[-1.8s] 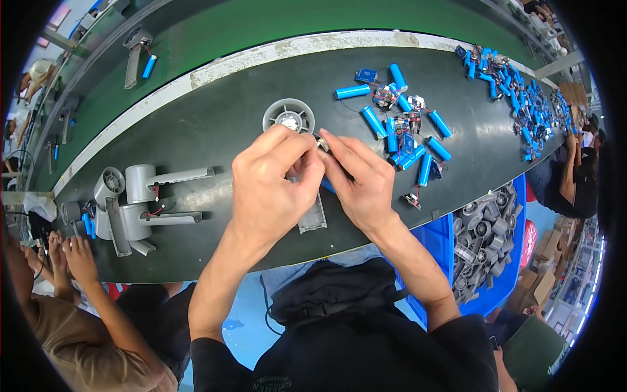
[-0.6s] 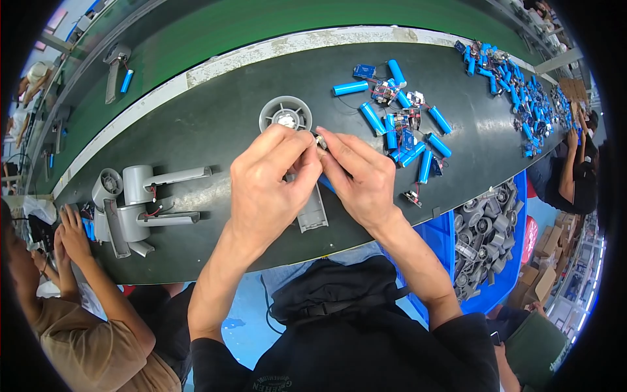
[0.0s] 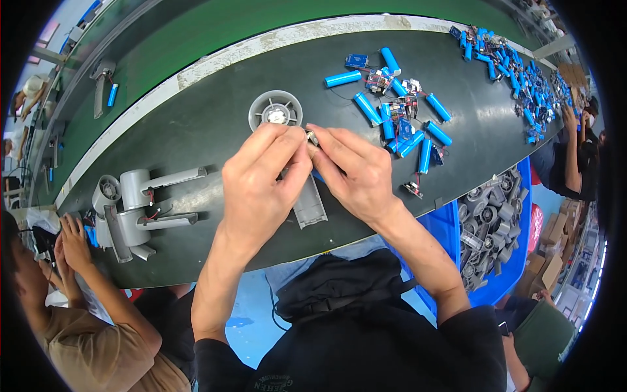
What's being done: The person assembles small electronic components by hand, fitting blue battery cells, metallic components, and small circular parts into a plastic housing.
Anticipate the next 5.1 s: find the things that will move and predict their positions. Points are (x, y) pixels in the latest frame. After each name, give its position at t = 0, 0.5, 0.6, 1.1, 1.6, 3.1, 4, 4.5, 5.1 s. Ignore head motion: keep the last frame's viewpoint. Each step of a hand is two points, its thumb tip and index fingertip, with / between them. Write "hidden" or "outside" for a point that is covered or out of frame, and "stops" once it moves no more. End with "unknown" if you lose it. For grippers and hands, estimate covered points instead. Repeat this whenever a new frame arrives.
gray plastic fan housing: (277, 115) (289, 116) (289, 116) (271, 140) outside (131, 24) stops
gray plastic fan housing: (143, 187) (143, 187) (143, 187) (143, 187) (143, 187) (172, 166) (322, 156) (322, 156) (309, 113)
blue battery with wired circuit board: (317, 175) (320, 175) (320, 176) (308, 186) (261, 2) outside stops
blue battery with wired circuit board: hidden hidden hidden hidden hidden hidden (381, 103) (363, 181) (350, 163)
left hand: (300, 149)/(302, 135) (298, 151)/(300, 138) (300, 152)/(301, 139) (303, 167)/(247, 120) outside (175, 172)/(157, 135) (349, 152)/(357, 102) (355, 155)/(365, 127) (317, 160)/(328, 140)
right hand: (315, 149)/(311, 126) (314, 153)/(308, 132) (316, 154)/(308, 132) (317, 140)/(318, 114) outside (377, 112)/(382, 86) (404, 112)/(388, 98) (382, 155)/(373, 118) (389, 150)/(370, 134)

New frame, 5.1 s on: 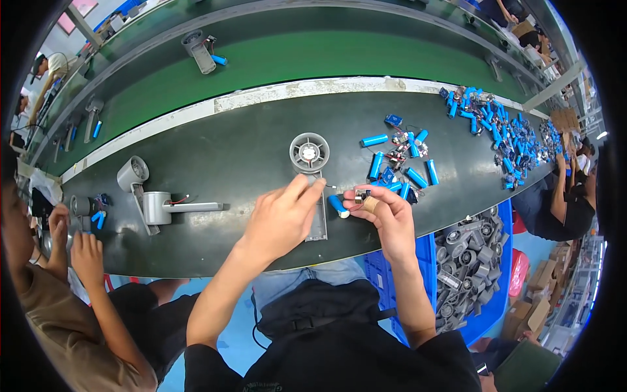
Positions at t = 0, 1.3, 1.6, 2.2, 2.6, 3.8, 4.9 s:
blue battery with wired circuit board: (338, 206) (337, 170) (338, 168) (338, 167) (342, 166) stops
left hand: (311, 201)/(322, 185) (323, 189)/(324, 180) (323, 190)/(325, 183) (328, 189)/(328, 179) (329, 189)/(330, 179) (328, 186)/(329, 176) (327, 183)/(331, 173)
right hand: (371, 198)/(357, 184) (333, 195)/(332, 175) (335, 194)/(336, 174) (334, 193)/(336, 174) (337, 193)/(340, 172) stops

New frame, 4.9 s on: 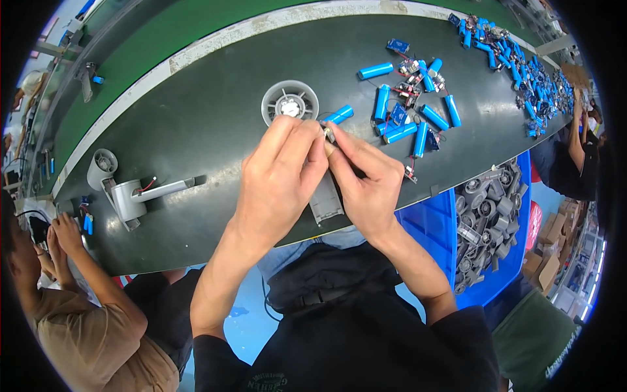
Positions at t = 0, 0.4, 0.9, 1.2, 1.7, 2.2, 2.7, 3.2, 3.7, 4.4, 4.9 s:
gray plastic fan housing: (291, 107) (309, 113) (319, 115) (327, 113) (330, 113) (335, 110) (341, 103) (337, 111) (318, 110) outside outside
blue battery with wired circuit board: (338, 116) (344, 120) (350, 122) (356, 120) (358, 120) (361, 120) (366, 117) (363, 125) (362, 105) outside outside
left hand: (314, 144)/(317, 132) (318, 141)/(321, 131) (322, 143)/(323, 132) (325, 144)/(327, 131) (325, 143)/(326, 130) (326, 143)/(328, 130) (325, 142)/(328, 130) (323, 145)/(326, 133) (321, 161)/(278, 113) outside (256, 9)/(231, 2)
right hand: (331, 149)/(333, 124) (333, 148)/(335, 123) (333, 149)/(337, 125) (336, 148)/(338, 124) (336, 147)/(338, 125) (338, 147)/(340, 126) (338, 147)/(340, 124) (337, 149)/(339, 128) (346, 144)/(346, 120) outside outside

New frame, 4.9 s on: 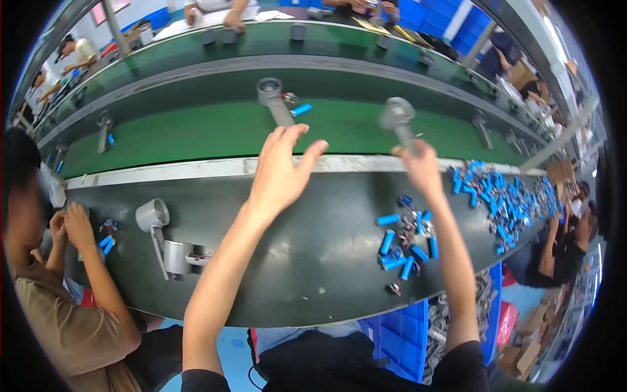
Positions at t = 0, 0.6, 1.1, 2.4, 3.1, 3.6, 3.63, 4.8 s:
gray plastic fan housing: (400, 120) (346, 242) (353, 249) (349, 234) (356, 237) (362, 243) (363, 243) (370, 250)
blue battery with wired circuit board: hidden hidden (443, 232) (367, 279) hidden hidden hidden hidden
left hand: (322, 154)/(304, 136) (340, 241)/(342, 203) (337, 243)/(345, 230) (352, 255)/(358, 249) stops
right hand: (398, 150)/(403, 150) (417, 202)/(419, 190) (418, 238)/(420, 215) (360, 257)/(359, 239) (354, 260)/(359, 243) (356, 259)/(362, 241) (356, 259)/(362, 241) (355, 260)/(359, 245)

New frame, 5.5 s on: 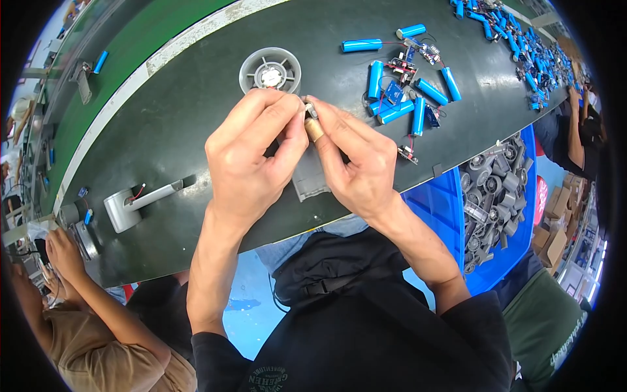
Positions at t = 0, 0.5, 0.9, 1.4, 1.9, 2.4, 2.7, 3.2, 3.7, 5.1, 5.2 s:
gray plastic fan housing: (271, 75) (276, 81) outside outside (123, 15) stops
gray plastic fan housing: hidden hidden hidden outside outside (386, 127) (314, 97) (309, 84) (316, 88) (313, 69) (311, 69)
blue battery with wired circuit board: hidden hidden (268, 2) outside stops
blue battery with wired circuit board: (362, 45) (362, 45) (362, 45) (362, 45) (362, 45) (333, 14) (205, 31) (279, 120) (391, 146) hidden hidden
left hand: (298, 119)/(299, 106) (312, 121)/(283, 96) (237, 31)/outside outside (268, 0)/(269, 0) (320, 32)/(318, 20) (212, 54)/(199, 35) (259, 142)/(251, 129) (335, 134)/(342, 116) (339, 119)/(343, 105) (339, 118)/(343, 105)
right hand: (316, 127)/(312, 99) (326, 121)/(324, 91) outside outside outside (389, 166)/(377, 154) (342, 135)/(341, 117) (339, 92)/(318, 71) (415, 119)/(403, 89) (351, 115)/(348, 83) (351, 115)/(347, 82)

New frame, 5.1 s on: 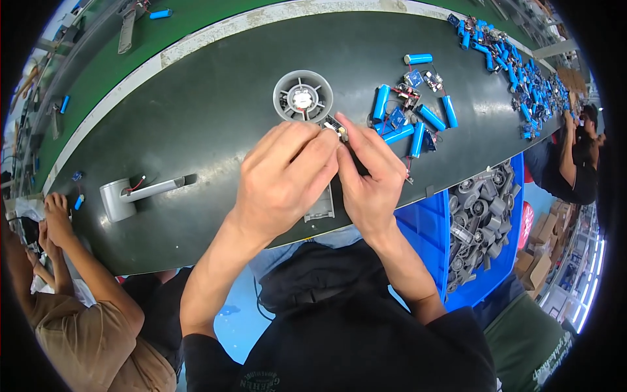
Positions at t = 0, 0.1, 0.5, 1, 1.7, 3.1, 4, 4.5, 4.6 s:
gray plastic fan housing: (303, 100) (302, 100) (302, 101) (298, 104) (302, 106) outside outside stops
gray plastic fan housing: outside outside outside outside outside outside outside (448, 119) (412, 109)
blue battery with wired circuit board: (418, 59) (418, 59) (418, 59) (418, 59) (418, 59) (418, 59) (418, 59) (411, 21) outside
left hand: (325, 151)/(330, 139) (325, 150)/(330, 140) (322, 144)/(327, 137) (319, 143)/(325, 134) (319, 147)/(325, 136) outside (342, 25)/(335, 26) (395, 33)/(389, 17) (357, 14)/outside
right hand: (338, 146)/(338, 114) (338, 146)/(337, 113) (332, 145)/(337, 114) (333, 145)/(333, 116) (333, 145)/(333, 116) outside (422, 24)/(430, 20) (422, 156)/(436, 136) (389, 153)/(408, 126)

